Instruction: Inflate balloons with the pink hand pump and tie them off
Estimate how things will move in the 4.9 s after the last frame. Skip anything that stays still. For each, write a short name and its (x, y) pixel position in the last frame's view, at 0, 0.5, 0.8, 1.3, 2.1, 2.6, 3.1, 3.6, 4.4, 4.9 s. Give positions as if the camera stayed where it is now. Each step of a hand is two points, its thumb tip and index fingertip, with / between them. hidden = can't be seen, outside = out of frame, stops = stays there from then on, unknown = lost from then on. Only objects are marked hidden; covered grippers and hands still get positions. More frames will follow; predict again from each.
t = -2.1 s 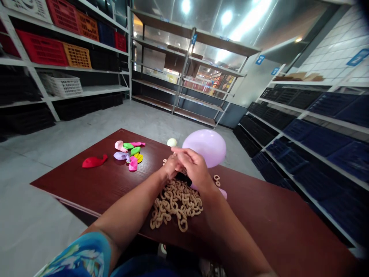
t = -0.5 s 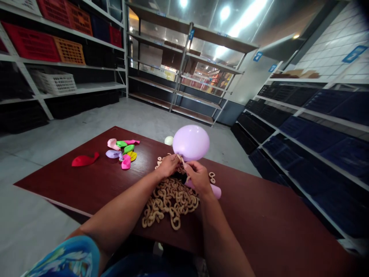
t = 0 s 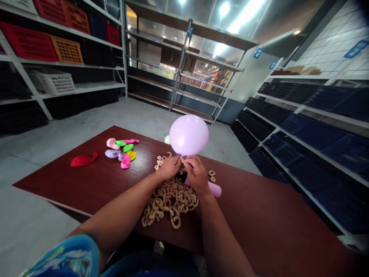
lavender balloon: (189, 135) (192, 140) (187, 142) (189, 140) (188, 137) (186, 142) (190, 139) (178, 144) (188, 137) (198, 128)
tan elastic tie: (183, 162) (183, 160) (184, 161) (185, 162) (185, 160) (183, 160) (187, 164) (194, 166) (199, 159) (206, 143)
left hand: (182, 159)/(181, 165) (182, 159)/(180, 166) (184, 161)/(182, 167) (185, 162)/(183, 167) (183, 160)/(182, 164) (183, 160)/(182, 166) (186, 161)/(184, 167) (195, 172)/(188, 178) (187, 164)/(187, 163) (169, 147)/(168, 142)
right hand: (188, 164)/(184, 163) (186, 165)/(183, 164) (185, 166)/(186, 164) (186, 164)/(188, 166) (187, 163)/(187, 164) (186, 163)/(185, 160) (191, 160)/(191, 162) (198, 159)/(197, 163) (197, 158)/(197, 158) (195, 160)/(212, 148)

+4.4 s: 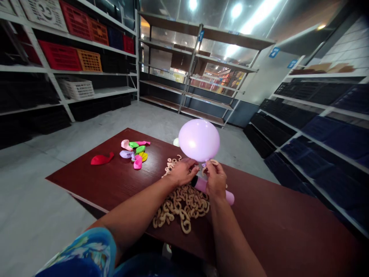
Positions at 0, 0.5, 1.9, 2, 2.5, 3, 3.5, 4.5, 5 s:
lavender balloon: (199, 140) (210, 132) hidden hidden hidden hidden hidden hidden hidden
pink balloon: (142, 143) (142, 143) (193, 168) (196, 166) (193, 167) (174, 152) (155, 146) (159, 148) (159, 148)
pink hand pump: (206, 187) (206, 187) (206, 187) (206, 187) (206, 187) (206, 187) (201, 186) (196, 173) (195, 173)
tan elastic tie: (211, 163) (219, 147) hidden hidden hidden hidden hidden hidden hidden
left hand: (198, 168)/(198, 167) (180, 149)/(179, 145) (198, 166)/(196, 159) (194, 162)/(192, 158) (192, 157)/(201, 170) (179, 150)/(181, 151) (161, 142)/(166, 144) (165, 148)/(163, 145) (168, 149)/(165, 146)
right hand: (209, 162)/(209, 162) (207, 164)/(225, 153) (201, 165)/(201, 161) (204, 165)/(203, 162) (196, 170)/(194, 169) (193, 171)/(192, 164) (210, 202)/(208, 182) (205, 185)/(204, 173) (204, 185)/(204, 173)

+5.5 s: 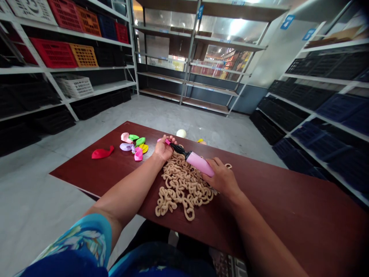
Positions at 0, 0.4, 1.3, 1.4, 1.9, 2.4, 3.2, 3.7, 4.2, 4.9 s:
pink balloon: (162, 141) (163, 141) (160, 141) (160, 141) (148, 131) (145, 132) (141, 129) (148, 132) (139, 128) (152, 131)
left hand: (167, 135)/(168, 137) (174, 139)/(171, 140) (166, 132)/(174, 136) (164, 131)/(172, 140) (155, 127)/(161, 138) (154, 126)/(158, 138) (153, 125)/(157, 137) (162, 130)/(164, 142) (158, 128)/(158, 137) (171, 133)/(171, 144)
right hand: (205, 172)/(206, 160) (204, 172)/(205, 160) (202, 172)/(203, 157) (202, 172)/(204, 157) (208, 174)/(208, 166) (211, 177)/(215, 169) (206, 175)/(208, 167) (208, 175)/(212, 168) (208, 175)/(210, 168) (205, 173)/(209, 168)

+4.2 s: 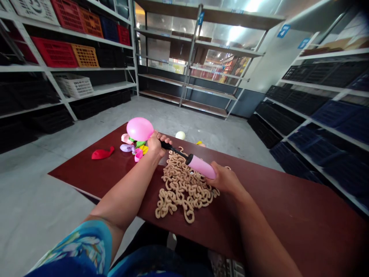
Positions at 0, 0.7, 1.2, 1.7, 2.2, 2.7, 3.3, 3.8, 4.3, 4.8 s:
pink balloon: (140, 129) (153, 133) (137, 129) (150, 130) (136, 129) (149, 131) (141, 131) (145, 127) (141, 128) (141, 127)
left hand: (159, 129)/(158, 138) (172, 135)/(171, 146) (157, 129)/(157, 138) (170, 134)/(169, 145) (159, 131)/(158, 138) (170, 133)/(170, 145) (164, 133)/(163, 143) stops

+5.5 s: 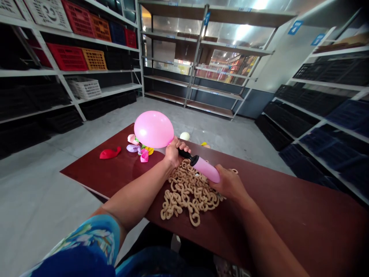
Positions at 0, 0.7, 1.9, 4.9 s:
pink balloon: (154, 129) (151, 129) (149, 126) (263, 152)
pink hand pump: (201, 165) (204, 167) (200, 166) (213, 177)
left hand: (178, 136)/(176, 147) (176, 136)/(174, 146) (174, 134)/(173, 145) (217, 173)/(216, 174)
right hand: (211, 180)/(214, 173) (214, 182)/(217, 174) (212, 182)/(214, 174) (216, 165)/(207, 160)

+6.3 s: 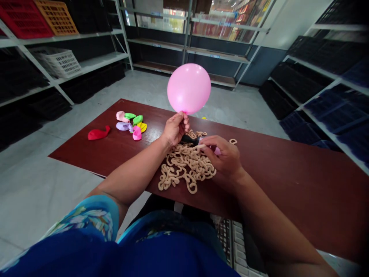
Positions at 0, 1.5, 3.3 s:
pink balloon: (189, 89) (218, 103) (209, 97)
tan elastic tie: (199, 147) (217, 136) (182, 123)
left hand: (184, 111)/(186, 117) (206, 132)/(203, 140) (193, 118)/(187, 127)
right hand: (204, 149)/(202, 146) (228, 133)/(230, 134) (184, 124)/(184, 126)

